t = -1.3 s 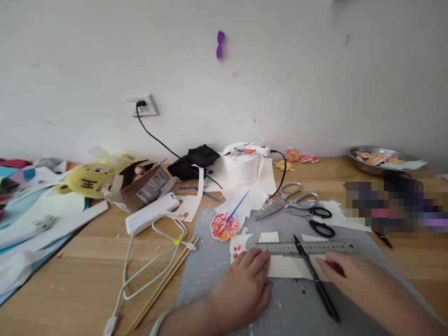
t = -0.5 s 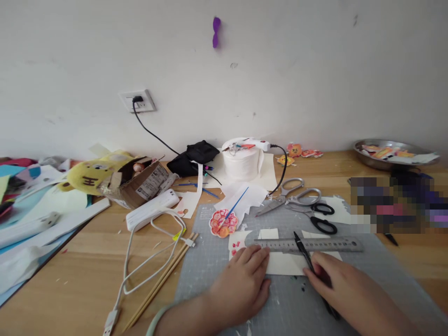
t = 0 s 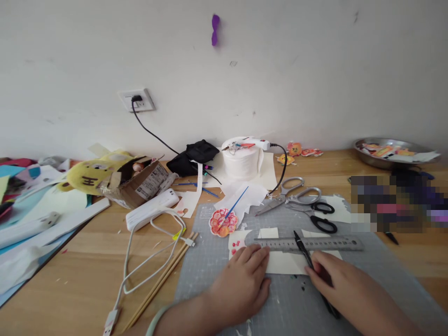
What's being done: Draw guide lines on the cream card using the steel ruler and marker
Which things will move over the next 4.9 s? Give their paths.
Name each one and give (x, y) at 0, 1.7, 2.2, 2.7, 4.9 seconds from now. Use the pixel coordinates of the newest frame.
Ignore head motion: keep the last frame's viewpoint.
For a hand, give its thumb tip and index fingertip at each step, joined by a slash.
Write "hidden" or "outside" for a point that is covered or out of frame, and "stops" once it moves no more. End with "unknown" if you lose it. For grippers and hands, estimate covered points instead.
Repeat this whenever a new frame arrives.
black marker pen: (316, 274) hidden (322, 260) (307, 238) hidden
left hand: (271, 283)/(273, 257) (272, 283)/(271, 258) (272, 283)/(270, 258) (272, 282)/(269, 261) (266, 272)/(270, 251)

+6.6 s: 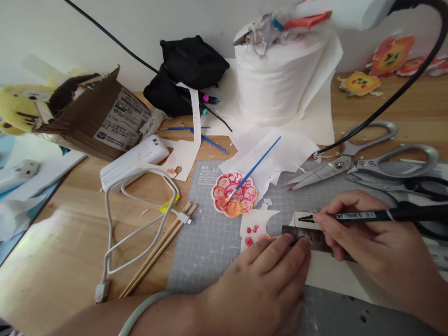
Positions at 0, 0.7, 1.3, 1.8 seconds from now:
black marker pen: (378, 216) (372, 226) (374, 233) (379, 236)
right hand: (318, 213)/(329, 222) (319, 220)/(321, 228) (321, 225)/(322, 233) (328, 225)/(331, 232)

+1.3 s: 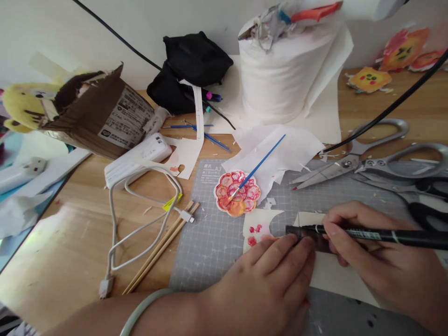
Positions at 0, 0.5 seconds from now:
right hand: (327, 226)/(328, 235) (334, 226)/(337, 234)

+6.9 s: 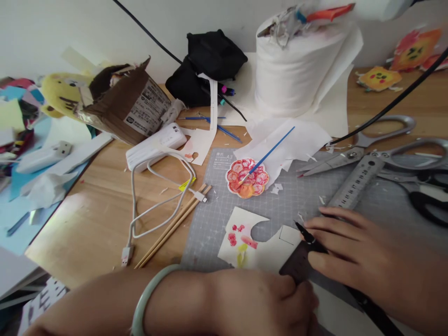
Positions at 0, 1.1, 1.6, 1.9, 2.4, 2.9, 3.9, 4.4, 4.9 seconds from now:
black marker pen: (344, 283) (345, 290) (351, 293) (341, 292) (340, 292) (345, 268) hidden hidden (344, 254)
steel ruler: (336, 211) (328, 221) (332, 222) (318, 221) (316, 220) (316, 217) (317, 218) (315, 215) (314, 217)
left hand: outside/(313, 319) outside outside outside outside/(292, 322) outside/(291, 323) outside/(290, 322) outside/(291, 322) (287, 319)/(282, 297)
right hand: (333, 249)/(313, 265) (341, 258)/(304, 267) (348, 256)/(306, 266) (337, 257)/(300, 270) (350, 263)/(300, 272) (348, 241)/(307, 249) unknown

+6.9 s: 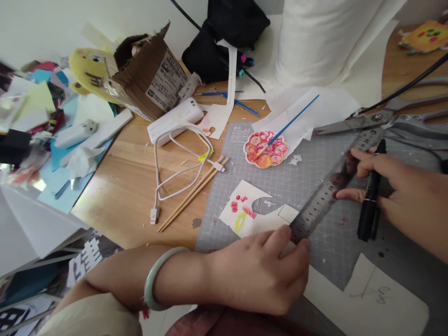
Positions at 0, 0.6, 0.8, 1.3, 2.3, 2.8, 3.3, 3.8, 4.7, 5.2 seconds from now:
black marker pen: (373, 189) (371, 190) (371, 190) (372, 189) (349, 179) (335, 173) (325, 177) (323, 178) (330, 167) (331, 164)
left hand: (302, 274)/(299, 263) (301, 273)/(298, 263) (301, 274)/(297, 264) (301, 273)/(299, 264) (308, 272)/(302, 252) (314, 288)/(304, 254) stops

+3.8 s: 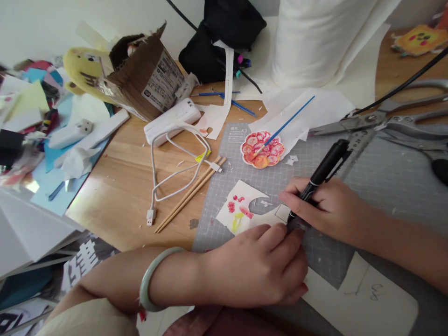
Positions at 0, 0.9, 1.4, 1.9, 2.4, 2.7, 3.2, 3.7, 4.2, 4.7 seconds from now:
black marker pen: (318, 178) (324, 168) (326, 164) (326, 163) (325, 162) (327, 159) (328, 162) (325, 166) stops
left hand: (309, 288)/(299, 254) (308, 286)/(301, 253) (308, 289)/(301, 253) (308, 290)/(301, 254) (309, 287)/(302, 254) (310, 288)/(303, 253) (310, 288)/(301, 254) (310, 288)/(304, 256) (309, 280)/(303, 257) (307, 276)/(304, 256)
right hand: (281, 195)/(290, 210) (285, 187)/(300, 203) (288, 182)/(299, 198) (288, 181)/(301, 198) (289, 180)/(303, 198) (290, 177)/(304, 196) (293, 176)/(308, 194) (290, 175)/(304, 192) stops

